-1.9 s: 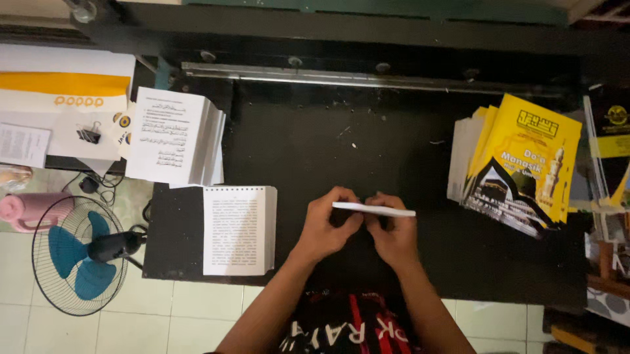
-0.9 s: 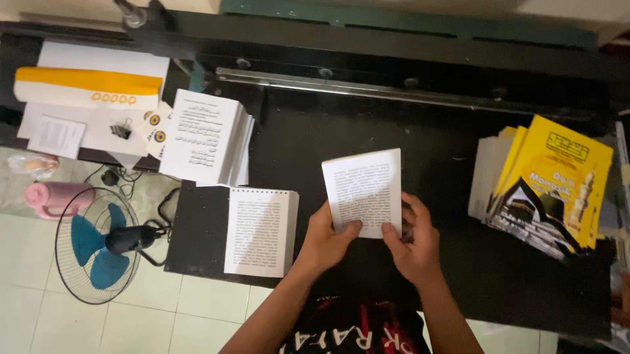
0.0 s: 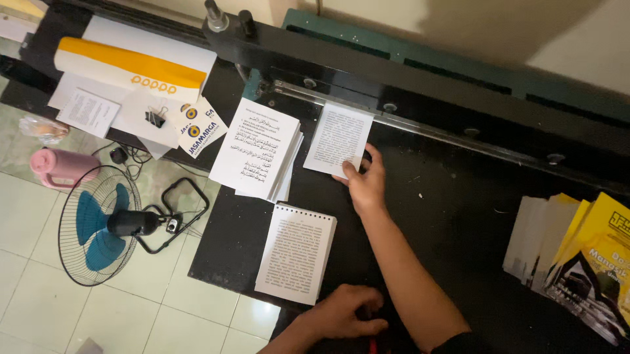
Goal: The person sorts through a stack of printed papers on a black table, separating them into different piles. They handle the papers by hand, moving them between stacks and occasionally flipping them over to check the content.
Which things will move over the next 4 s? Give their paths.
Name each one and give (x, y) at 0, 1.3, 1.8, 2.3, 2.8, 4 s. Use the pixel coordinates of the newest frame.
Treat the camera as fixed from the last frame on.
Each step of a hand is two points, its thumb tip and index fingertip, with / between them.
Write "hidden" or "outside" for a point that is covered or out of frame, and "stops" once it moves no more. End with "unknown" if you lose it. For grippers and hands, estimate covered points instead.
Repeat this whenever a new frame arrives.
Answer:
bundle of printed pages: (339, 140) (339, 134) (338, 135) (338, 135) (377, 175) (306, 259)
left hand: (386, 331)/(379, 318) (383, 333)/(386, 316) (387, 325)/(385, 315) (386, 324)/(390, 315) (395, 341)/(388, 329) (336, 323)/(291, 282)
right hand: (347, 169)/(365, 151) (347, 160)/(367, 139) (347, 159)/(365, 137) (347, 160)/(364, 138) (393, 217)/(415, 186) (388, 268)/(390, 250)

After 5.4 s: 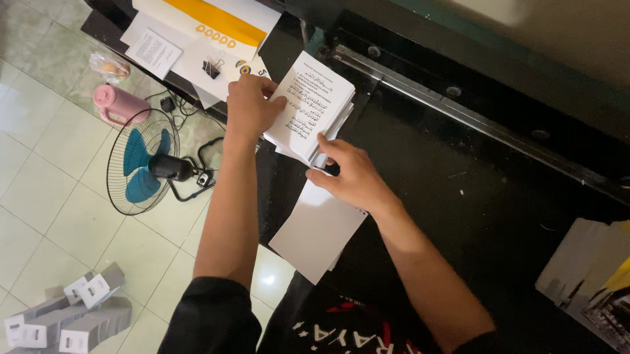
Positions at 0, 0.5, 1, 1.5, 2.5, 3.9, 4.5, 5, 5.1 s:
bundle of pages with Arabic script: (308, 105) (306, 90) (456, 239) (447, 250) (391, 133) (393, 114) (405, 135) (432, 220) (426, 236)
left hand: (283, 104)/(278, 96) (278, 102)/(277, 91) (448, 251)/(448, 238) (440, 257)/(435, 251) (406, 318)/(408, 307) (400, 310)/(402, 302) (404, 316)/(400, 307) unknown
right hand: (312, 180)/(319, 141) (361, 153)/(370, 128) (444, 255)/(451, 251) (445, 260)/(452, 254) (398, 164)/(421, 148) (393, 139)/(416, 127) (406, 169)/(434, 153) (444, 276)/(488, 244) (440, 293)/(482, 252)

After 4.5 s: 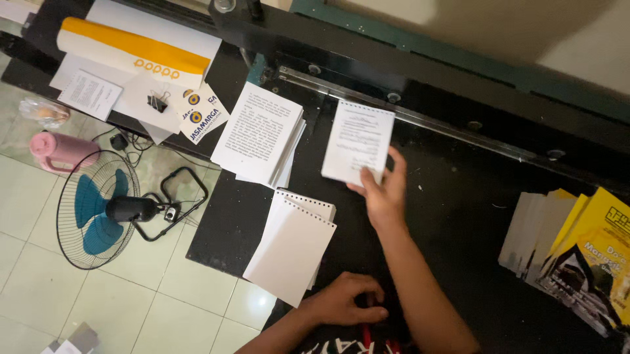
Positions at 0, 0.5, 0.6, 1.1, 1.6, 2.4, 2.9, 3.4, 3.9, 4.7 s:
bundle of pages with Arabic script: (358, 143) (396, 223) (392, 240) (303, 270) (289, 255) stops
bundle of printed pages: (257, 132) (257, 132) (257, 132) (257, 132) (257, 132) (255, 128) (256, 117) (417, 233) (417, 246) (426, 254)
right hand: (364, 177)/(387, 156) (413, 277)/(446, 237) (411, 295)/(442, 247) (386, 269)/(386, 248) (347, 225)/(343, 207) (280, 191)/(279, 157) (323, 175)/(342, 133) (412, 255)/(418, 241) (414, 254)/(418, 251) (444, 302)/(445, 287)

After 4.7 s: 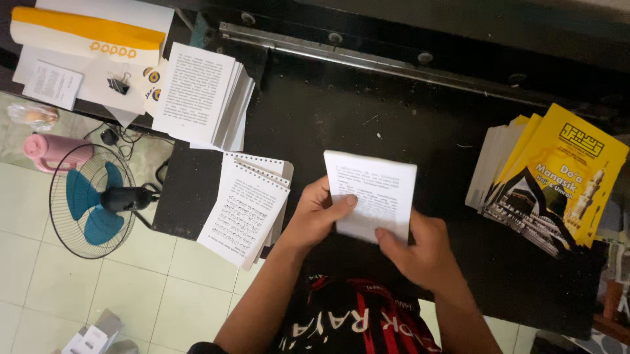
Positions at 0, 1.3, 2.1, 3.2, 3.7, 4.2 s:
bundle of printed pages: (370, 195) (378, 191) (308, 102) (291, 78) (289, 76) (290, 84)
left hand: (356, 207)/(361, 194) (369, 201)/(360, 195) (344, 254)/(342, 244) (336, 265)/(341, 245) (337, 260)/(342, 245) (343, 260)/(342, 248)
right hand: (382, 237)/(383, 223) (378, 205)/(385, 193) (321, 135)/(340, 112) (297, 102)/(317, 85) (296, 101)/(316, 84) (299, 116)/(320, 94)

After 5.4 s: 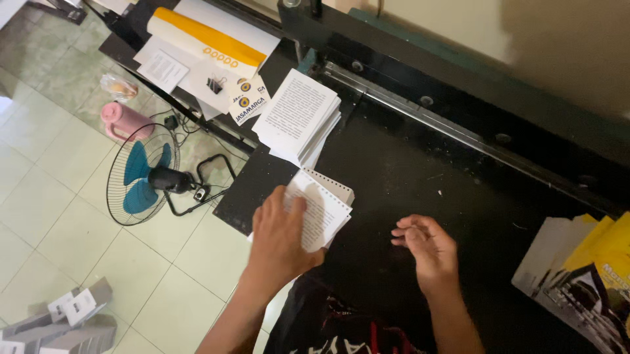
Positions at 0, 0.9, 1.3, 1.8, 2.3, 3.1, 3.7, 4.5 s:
bundle of printed pages: (313, 214) (302, 224) stops
bundle of printed pages: (295, 111) (296, 112) (298, 111) (306, 89) (435, 220) (438, 235) (418, 248) (373, 141)
left hand: (326, 261)/(302, 213) (277, 108)/(276, 97) (277, 105)/(274, 96) (286, 93)/(284, 83) (422, 224)/(422, 216) (427, 229)/(432, 205) (418, 194)/(413, 194) (380, 319)/(378, 316)
right hand: (409, 237)/(402, 229) (327, 161)/(329, 136) (345, 160)/(351, 141) (356, 162)/(375, 134) (435, 230)/(434, 222) (443, 265)/(450, 249) (439, 275)/(443, 259) (381, 165)/(402, 148)

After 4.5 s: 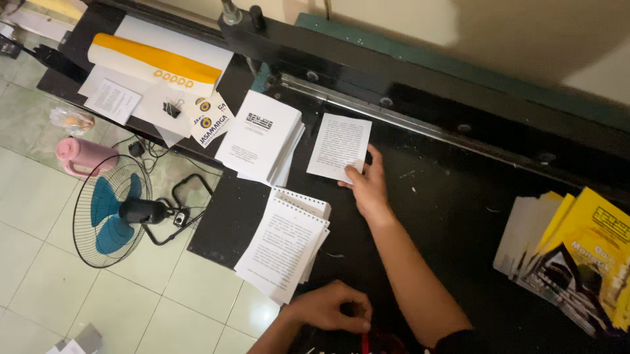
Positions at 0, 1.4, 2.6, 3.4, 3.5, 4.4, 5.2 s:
bundle of printed pages: (340, 148) (344, 129) (379, 182) (322, 280) (306, 283) (274, 255) (274, 255)
left hand: (369, 333)/(368, 329) (357, 309)/(357, 312) (372, 332)/(373, 327) (299, 348)/(335, 272) outside/(321, 278) (227, 134)/(216, 120) (234, 133)/(231, 120)
right hand: (351, 171)/(369, 151) (345, 149)/(368, 131) (384, 217)/(412, 190) (346, 314)/(350, 271) (337, 316)/(340, 274) (297, 197)/(297, 169) (275, 185)/(275, 149)

